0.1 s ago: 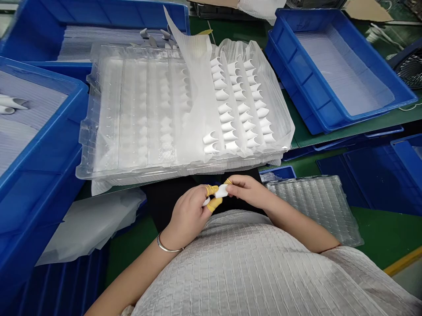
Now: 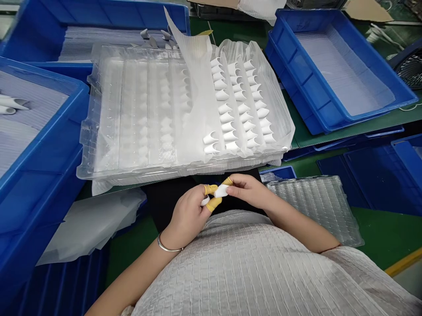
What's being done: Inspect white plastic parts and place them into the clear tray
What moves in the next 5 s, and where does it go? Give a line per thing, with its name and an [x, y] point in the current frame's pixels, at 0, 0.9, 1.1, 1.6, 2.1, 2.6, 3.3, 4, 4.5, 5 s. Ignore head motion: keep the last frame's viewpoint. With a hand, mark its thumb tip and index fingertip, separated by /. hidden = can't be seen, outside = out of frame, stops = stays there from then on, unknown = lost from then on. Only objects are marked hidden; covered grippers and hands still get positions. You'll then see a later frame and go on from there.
right hand: [224, 191]/[224, 192] [227, 176]/[230, 186] [218, 187]/[229, 191] [223, 194]/[221, 186] [225, 186]/[225, 190] [225, 195]/[221, 184] [224, 185]/[222, 185] [228, 174]/[231, 189] [222, 191]/[223, 193] [225, 182]/[225, 193]

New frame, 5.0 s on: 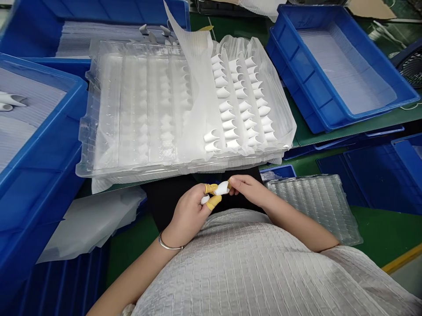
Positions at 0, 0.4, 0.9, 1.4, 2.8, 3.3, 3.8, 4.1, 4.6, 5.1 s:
white plastic part: [222, 188] [220, 189] [222, 189] [220, 190] hidden [195, 198] [207, 201] hidden hidden hidden
white plastic part: [204, 199] [204, 197] [204, 199] [203, 199] hidden [191, 227] [200, 229] hidden hidden hidden
white plastic part: hidden hidden hidden hidden [214, 122] [213, 144] [212, 169] [211, 185] [216, 194] [216, 191]
left hand: [218, 195]/[216, 192] [218, 194]/[214, 193] [219, 195]/[215, 191] [219, 195]/[215, 192] [189, 177]/[188, 178] [216, 208]/[202, 167] [227, 216]/[212, 170] [218, 198]/[214, 180] [222, 200]/[215, 196] [222, 200]/[216, 192]
right hand: [226, 180]/[226, 192] [225, 196]/[224, 189] [225, 189]/[226, 190] [224, 197]/[224, 188] [213, 121]/[216, 129] unknown

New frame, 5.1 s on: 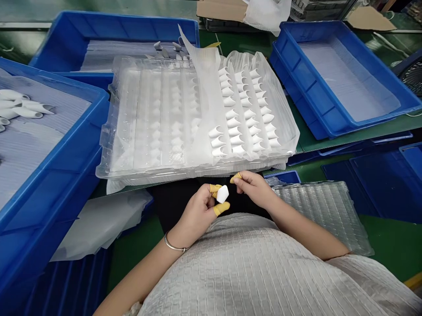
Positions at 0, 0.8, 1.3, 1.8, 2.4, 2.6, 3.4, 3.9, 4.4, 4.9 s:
left hand: [228, 203]/[222, 195] [227, 206]/[218, 204] [224, 200]/[220, 196] [224, 199]/[216, 204] [222, 199]/[219, 196] stops
right hand: [233, 180]/[232, 184] [227, 179]/[227, 191] [228, 197]/[227, 191] [220, 194]/[224, 194] [229, 195]/[228, 191] [228, 201]/[228, 192] [228, 198]/[226, 188] [228, 201]/[227, 192] [226, 201]/[226, 192] [226, 184]/[231, 193]

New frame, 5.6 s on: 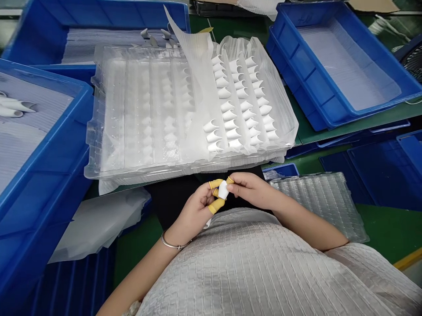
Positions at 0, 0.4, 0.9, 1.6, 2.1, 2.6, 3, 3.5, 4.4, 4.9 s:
white plastic part: [223, 190] [221, 189] [220, 190] [220, 191] [220, 189] [223, 192] [222, 189] [236, 170] hidden hidden
left hand: [225, 200]/[225, 184] [226, 201]/[218, 192] [226, 200]/[216, 192] [227, 200]/[216, 192] [229, 200]/[217, 193] [226, 200]/[221, 193] [220, 197]/[219, 191] [200, 181]/[179, 154] unknown
right hand: [226, 187]/[230, 194] [221, 196]/[226, 192] [225, 198]/[226, 193] [225, 199]/[226, 194] [224, 199]/[226, 195] [224, 186]/[227, 189] [224, 179]/[228, 188] [242, 170]/[244, 173] [208, 180]/[214, 175] unknown

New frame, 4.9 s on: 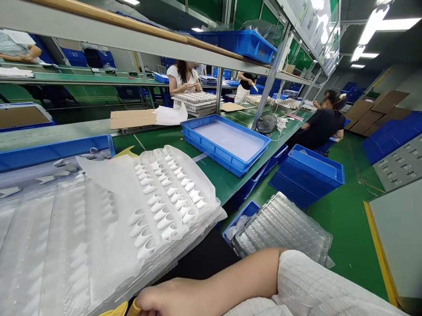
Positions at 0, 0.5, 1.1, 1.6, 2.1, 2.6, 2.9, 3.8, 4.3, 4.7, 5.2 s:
white plastic part: hidden [154, 300] [169, 297] [171, 298] [166, 299] [169, 296] [174, 299] [165, 300] [171, 291] stops

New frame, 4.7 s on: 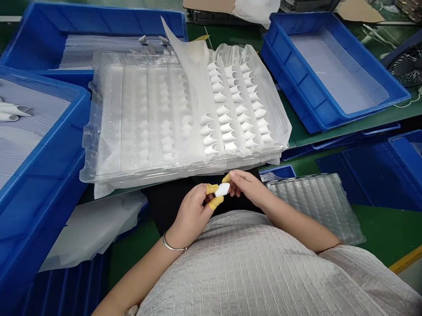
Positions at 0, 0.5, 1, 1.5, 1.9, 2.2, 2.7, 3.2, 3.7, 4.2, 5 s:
left hand: [219, 196]/[217, 198] [219, 195]/[215, 196] [220, 195]/[215, 197] [216, 194]/[210, 201] [216, 195]/[209, 204] [216, 194]/[209, 201] [225, 201]/[225, 189] [223, 201]/[217, 196] [219, 200]/[214, 200] stops
right hand: [227, 173]/[225, 186] [214, 196]/[219, 188] [229, 171]/[227, 180] [221, 191]/[226, 190] [222, 192]/[226, 191] [222, 191]/[223, 190] [225, 192]/[230, 194] [222, 198]/[224, 190] [222, 197]/[224, 190] [223, 197]/[224, 190] [215, 195]/[228, 195]

